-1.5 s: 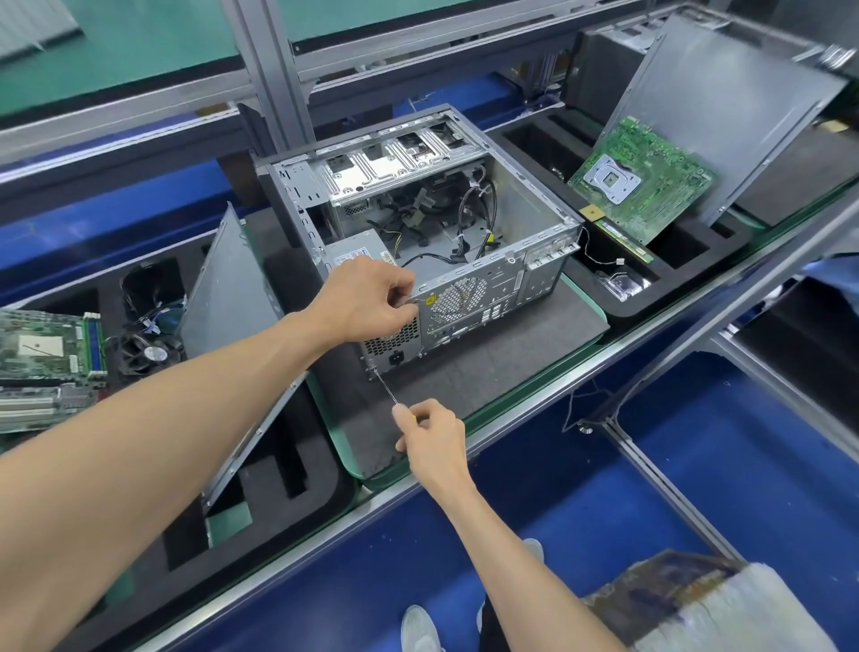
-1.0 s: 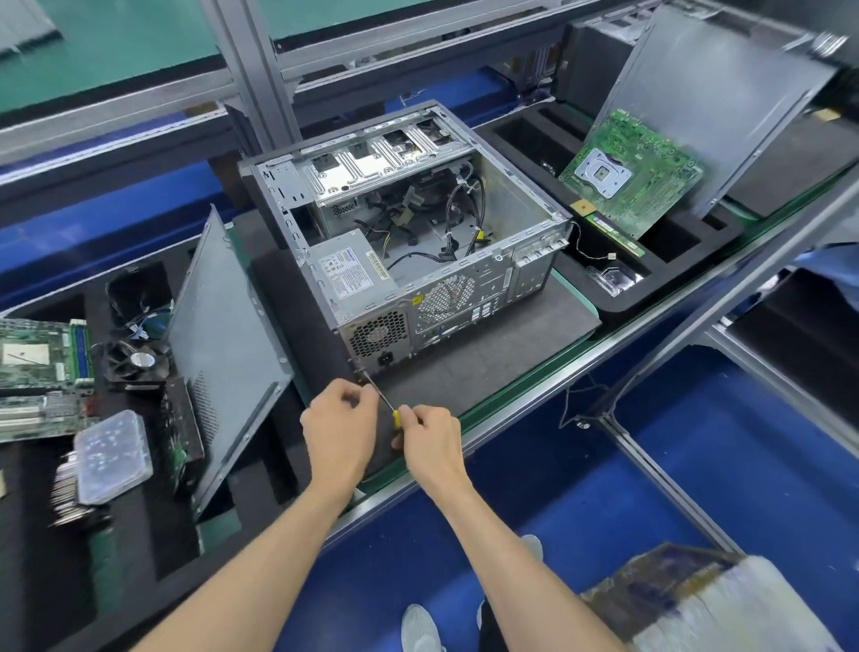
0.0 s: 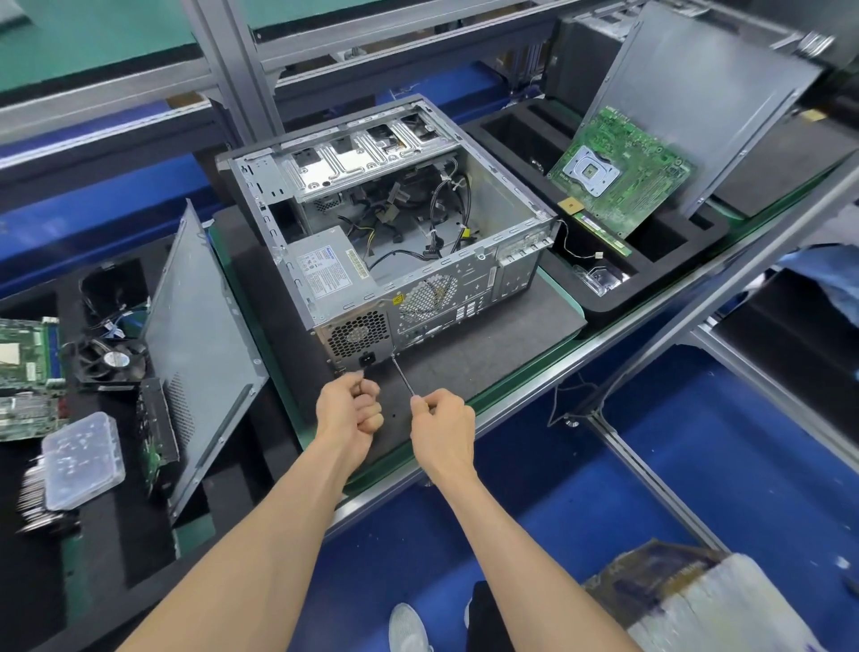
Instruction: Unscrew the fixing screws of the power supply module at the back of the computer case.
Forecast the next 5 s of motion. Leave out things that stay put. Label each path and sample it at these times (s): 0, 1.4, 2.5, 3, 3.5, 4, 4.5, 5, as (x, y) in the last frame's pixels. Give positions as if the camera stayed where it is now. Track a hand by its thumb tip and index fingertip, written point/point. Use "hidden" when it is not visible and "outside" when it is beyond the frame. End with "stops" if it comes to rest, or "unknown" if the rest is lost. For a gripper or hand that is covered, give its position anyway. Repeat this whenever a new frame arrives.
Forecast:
left hand: (360, 376)/(373, 389) (406, 351)/(402, 368) (332, 223)/(330, 249) (331, 224)/(331, 248) (333, 224)/(332, 250) stops
right hand: (418, 392)/(415, 411) (425, 385)/(416, 412) (403, 393)/(398, 409) (419, 388)/(415, 410) (422, 383)/(418, 406) (409, 388)/(406, 391) (407, 387)/(408, 383) (416, 393)/(419, 372)

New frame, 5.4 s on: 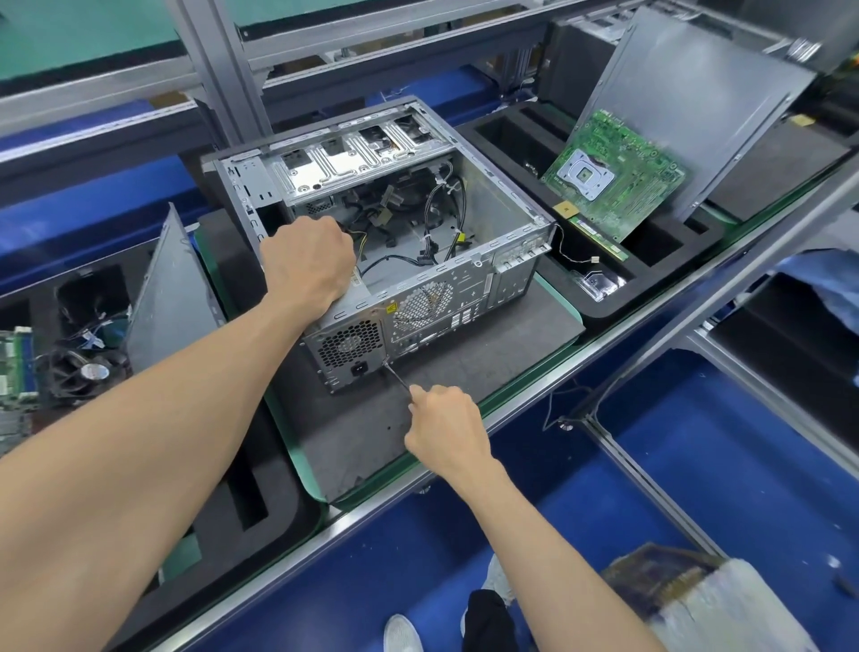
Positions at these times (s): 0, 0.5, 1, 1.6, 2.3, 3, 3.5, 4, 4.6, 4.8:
right hand: (422, 413)/(414, 399) (421, 395)/(425, 429) (412, 402)/(428, 404) (404, 404)/(427, 393) (411, 403)/(427, 403) (404, 404)/(427, 391) (410, 398)/(429, 395) (415, 396)/(429, 404) (407, 402)/(429, 397) (413, 396)/(431, 405)

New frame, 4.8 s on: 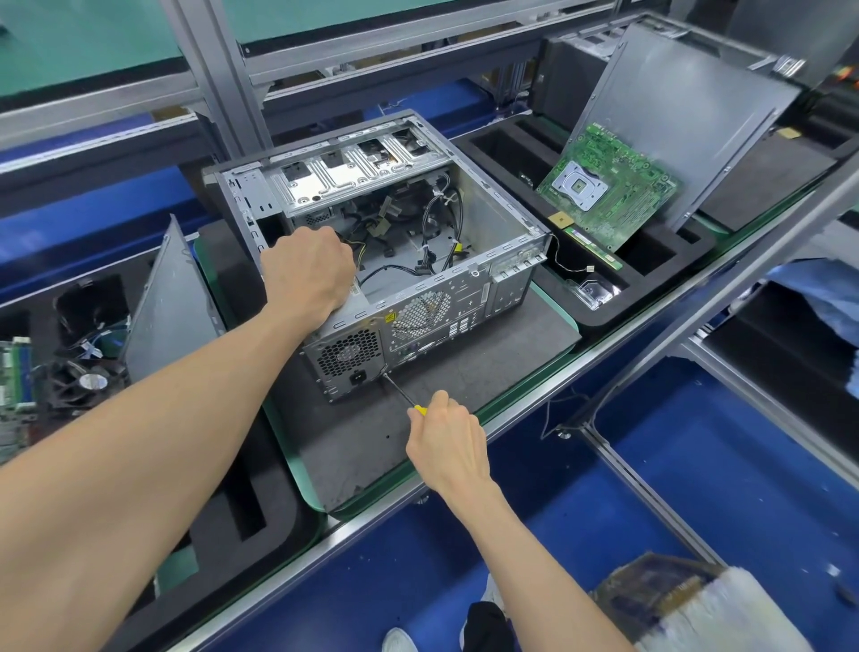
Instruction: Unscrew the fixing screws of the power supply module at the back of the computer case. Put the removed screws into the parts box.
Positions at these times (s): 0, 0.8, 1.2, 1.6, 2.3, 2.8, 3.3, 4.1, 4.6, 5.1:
yellow-handled screwdriver: (420, 409) (423, 408) (422, 405) (424, 412) (438, 395) (431, 375) stops
bunch of small screws: hidden hidden hidden hidden hidden hidden (507, 335) (593, 296) hidden hidden
left hand: (329, 238)/(323, 269) (395, 280)/(382, 294) (373, 393)/(384, 391) (381, 392)/(375, 388) (365, 394)/(368, 397) (412, 376)/(419, 370) (499, 291)/(533, 296) (585, 250)/(611, 243) (567, 250)/(580, 250) (575, 246)/(576, 249)
right hand: (411, 405)/(429, 414) (412, 406)/(434, 410) (419, 399)/(434, 412) (415, 419)/(436, 408) (435, 400)/(449, 396) (442, 369)/(436, 350) (529, 318)/(515, 308) (604, 272)/(581, 266) (604, 273)/(594, 270) (606, 263)/(597, 268)

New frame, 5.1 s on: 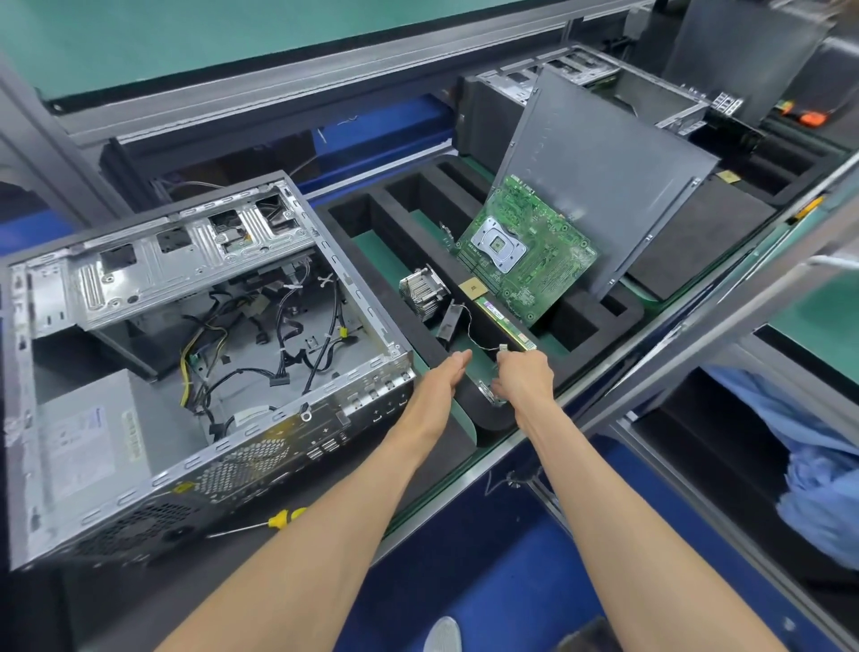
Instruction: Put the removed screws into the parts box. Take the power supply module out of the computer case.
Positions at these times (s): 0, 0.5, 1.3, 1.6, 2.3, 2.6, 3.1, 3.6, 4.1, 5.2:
gray power supply with cables: (110, 457) (110, 457) (119, 469) (113, 471) (117, 419) (105, 422) (101, 420) (106, 409) (142, 389) (144, 347)
left hand: (459, 353)/(469, 346) (437, 352)/(473, 352) (129, 386)/(140, 387) (116, 384)/(97, 369) (135, 472)/(120, 332) (136, 472)/(135, 334) (123, 472)/(125, 342) (117, 446)/(112, 315) (159, 428)/(149, 310) (22, 319)/(34, 295)
right hand: (506, 361)/(499, 363) (447, 336)/(427, 339) (129, 541)/(155, 425) (136, 534)/(161, 423) (140, 513)/(165, 456) (117, 481)/(161, 448) (132, 447)/(126, 400) (124, 422)/(126, 385) (156, 449)/(185, 356) (113, 408)/(189, 324)

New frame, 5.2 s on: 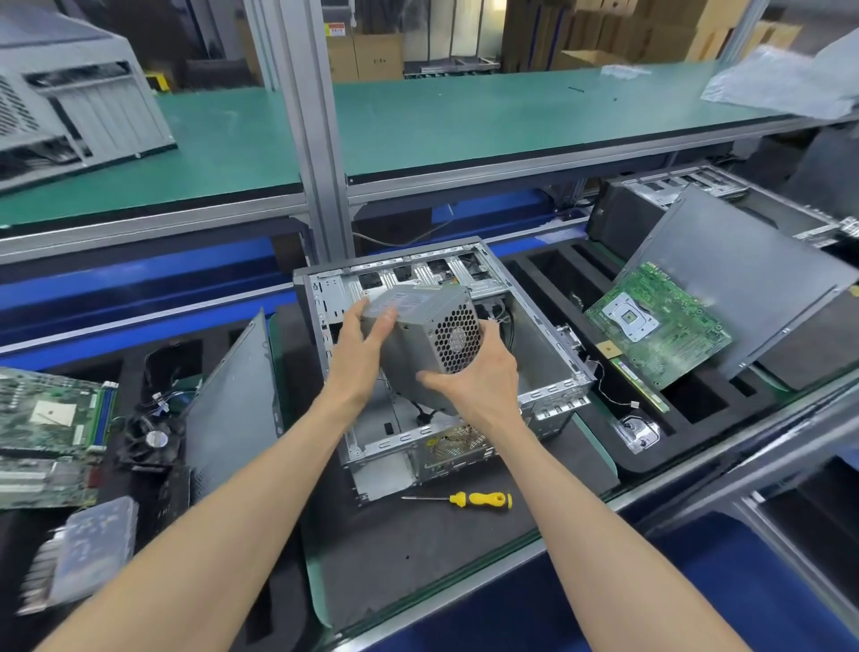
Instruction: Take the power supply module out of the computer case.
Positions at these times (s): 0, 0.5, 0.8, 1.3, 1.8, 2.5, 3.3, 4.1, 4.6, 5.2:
gray power supply with cables: (423, 339) (450, 332) (477, 317) (486, 306) (488, 304) (489, 308) (494, 306) (483, 357) (487, 404) (479, 462)
left hand: (395, 305)/(367, 294) (431, 321)/(407, 320) (408, 334)/(437, 327) (395, 338)/(401, 369) (378, 280)/(386, 296) (402, 274)/(407, 284) (395, 270)/(395, 268) (464, 321)/(437, 328) (472, 397)/(432, 337) (471, 512)/(430, 420)
right hand: (416, 372)/(462, 328) (467, 320)/(491, 315) (500, 307)/(490, 314) (519, 298)/(506, 301) (521, 298)/(502, 303) (523, 305)/(503, 309) (527, 303)/(505, 305) (516, 343)/(489, 345) (527, 404)/(504, 357) (518, 499)/(493, 408)

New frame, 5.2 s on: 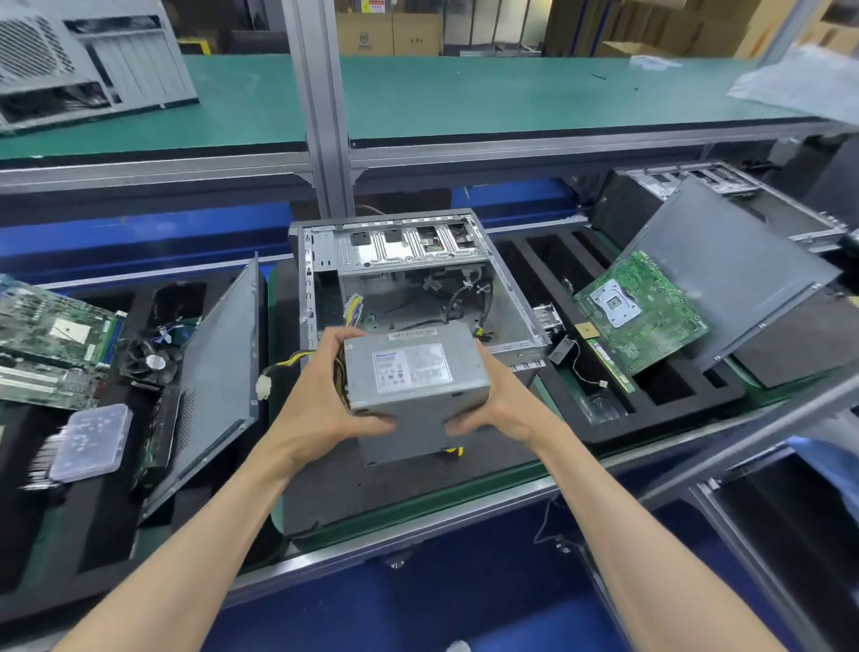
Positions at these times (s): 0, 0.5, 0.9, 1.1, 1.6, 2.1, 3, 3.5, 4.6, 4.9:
yellow-handled screwdriver: (454, 450) (454, 450) (454, 450) (454, 450) (454, 450) (454, 450) (418, 415) (448, 367) (458, 396) (458, 391)
gray power supply with cables: (415, 390) (368, 436) (349, 441) (343, 440) (346, 438) (351, 427) (363, 413) (395, 400) (390, 446) (387, 433)
open metal computer case: (413, 309) (413, 309) (413, 309) (413, 309) (413, 309) (410, 295) (407, 280) stops
left hand: (395, 425)/(371, 344) (351, 486)/(330, 400) (325, 490)/(311, 404) (319, 490)/(312, 403) (316, 489)/(317, 403) (322, 476)/(320, 391) (363, 458)/(340, 380) (400, 432)/(366, 366) (430, 491)/(438, 403) (432, 450)/(437, 382)
right hand: (448, 429)/(440, 351) (402, 481)/(397, 400) (385, 481)/(380, 401) (380, 482)/(375, 401) (401, 386)/(407, 361) (398, 355)/(404, 342) (427, 422)/(405, 410) (446, 386)/(450, 397) (430, 386)/(431, 392) (440, 387)/(424, 388)

